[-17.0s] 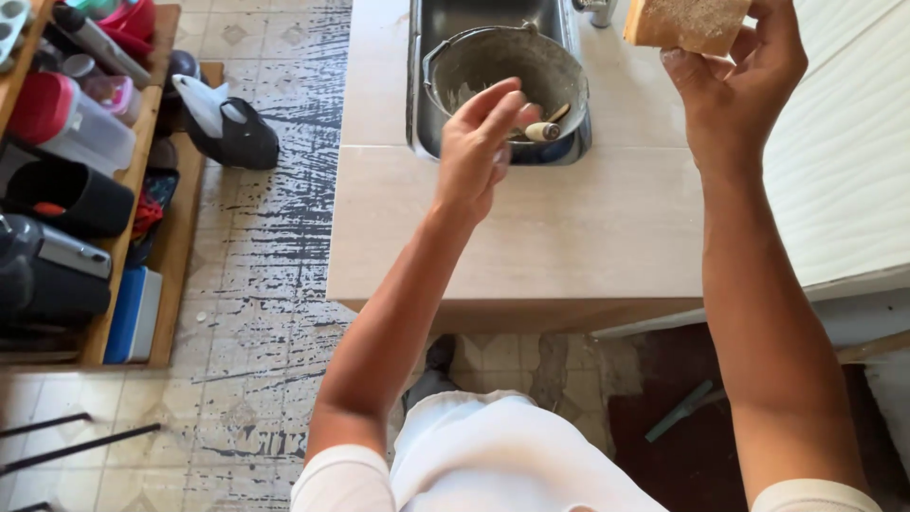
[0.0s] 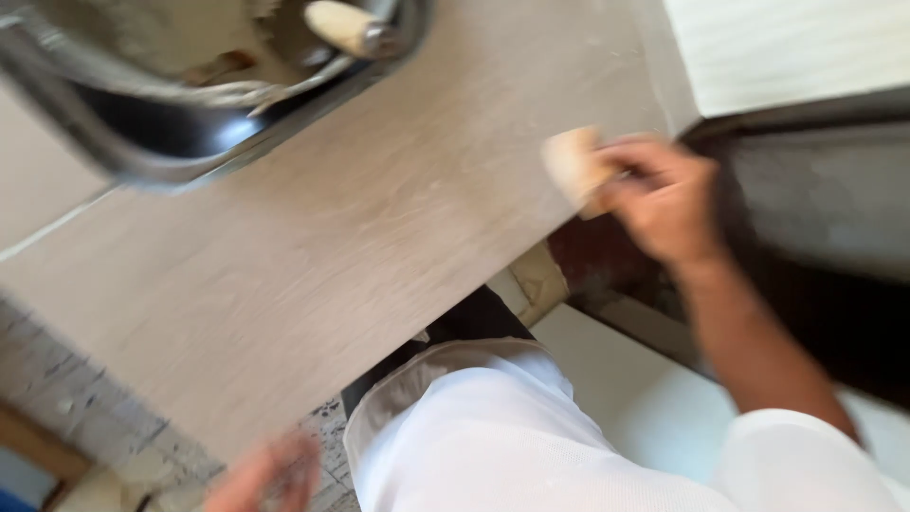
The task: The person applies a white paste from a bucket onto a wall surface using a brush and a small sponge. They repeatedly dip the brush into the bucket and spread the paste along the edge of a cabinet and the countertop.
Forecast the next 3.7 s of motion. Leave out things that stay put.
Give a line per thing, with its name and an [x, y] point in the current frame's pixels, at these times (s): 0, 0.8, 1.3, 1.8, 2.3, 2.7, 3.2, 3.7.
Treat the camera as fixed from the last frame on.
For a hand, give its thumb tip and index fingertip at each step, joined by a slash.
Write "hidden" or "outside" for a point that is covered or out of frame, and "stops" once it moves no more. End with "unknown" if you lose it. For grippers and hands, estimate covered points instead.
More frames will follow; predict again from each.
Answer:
small square tan sponge: [579, 171] [316, 221] [305, 204] [305, 200] [315, 208] [411, 157] [606, 166] [615, 187]
small wooden-handled paintbrush: hidden outside outside outside outside outside [809, 127] [757, 131]
left hand: [314, 441]/[307, 401] [341, 251]/[299, 220] [326, 234]/[290, 192] [326, 231]/[286, 189] [334, 239]/[296, 194] [428, 192]/[389, 142] [610, 195]/[586, 144] [619, 220]/[595, 170]
right hand: [604, 184]/[601, 159] outside outside outside outside outside [812, 146]/[820, 127] [763, 131]/[750, 124]

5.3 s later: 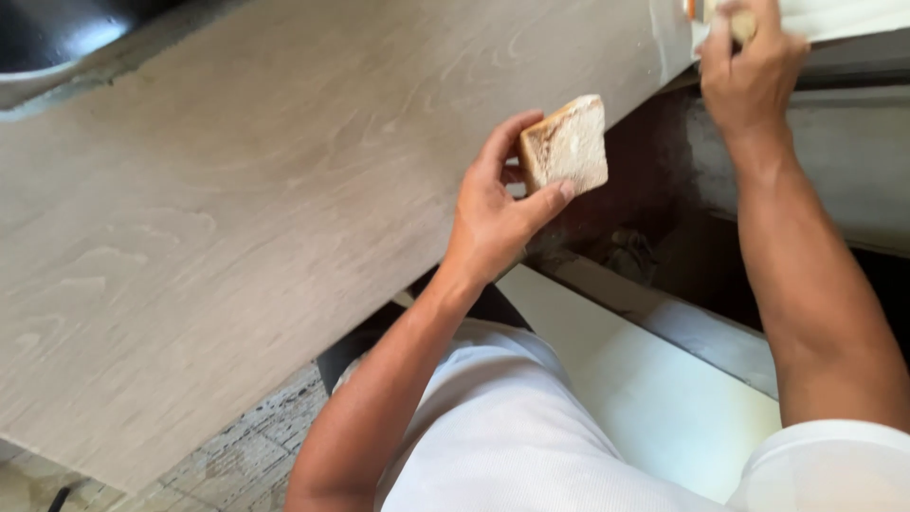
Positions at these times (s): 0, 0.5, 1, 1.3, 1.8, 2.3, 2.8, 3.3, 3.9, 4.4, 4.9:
small square tan sponge: [564, 146] [539, 131] [529, 112] [537, 117] [496, 135] [511, 132] [581, 174] [578, 182] [635, 178] [625, 181] [603, 187]
small wooden-handled paintbrush: [718, 13] hidden hidden hidden outside [700, 31] [702, 96] [728, 110] [703, 125] [698, 105] [691, 105]
left hand: [564, 191]/[541, 121] [541, 176]/[517, 104] [531, 159]/[505, 86] [537, 163]/[514, 89] [500, 178]/[473, 103] [519, 178]/[474, 97] [579, 214]/[557, 131] [578, 221]/[550, 141] [642, 218]/[611, 144] [634, 219]/[603, 143] [608, 224]/[581, 149]

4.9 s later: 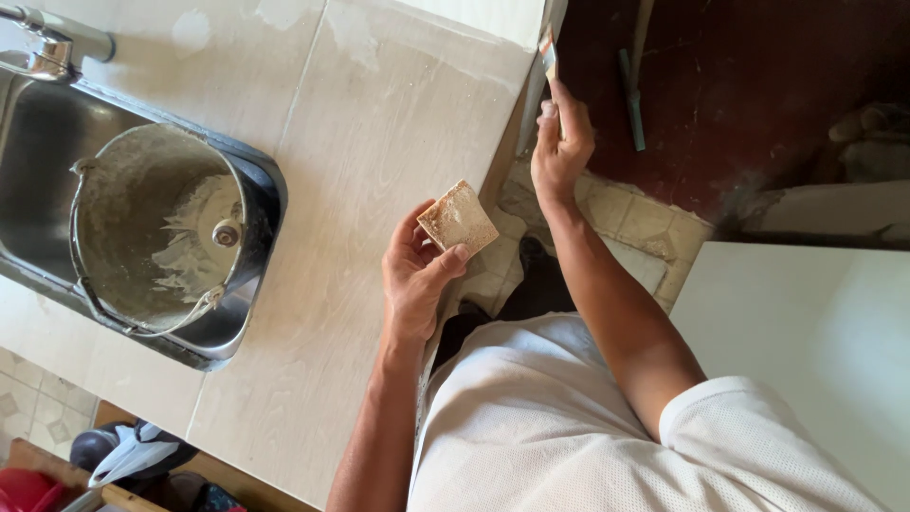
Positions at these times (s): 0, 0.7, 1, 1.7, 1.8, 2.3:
small square tan sponge: [458, 220] [469, 205] [485, 193] [508, 175] stops
small wooden-handled paintbrush: [552, 77] [574, 48] [577, 27] [588, 42] [587, 33] [600, 38]
left hand: [462, 248]/[435, 205] [476, 231]/[444, 190] [494, 217]/[461, 179] [516, 200]/[480, 162] stops
right hand: [556, 108]/[557, 83] [608, 19]/[601, 33] outside/[597, 12] [613, 17]/[602, 32] [613, 9]/[601, 27] [629, 20]/[616, 34]

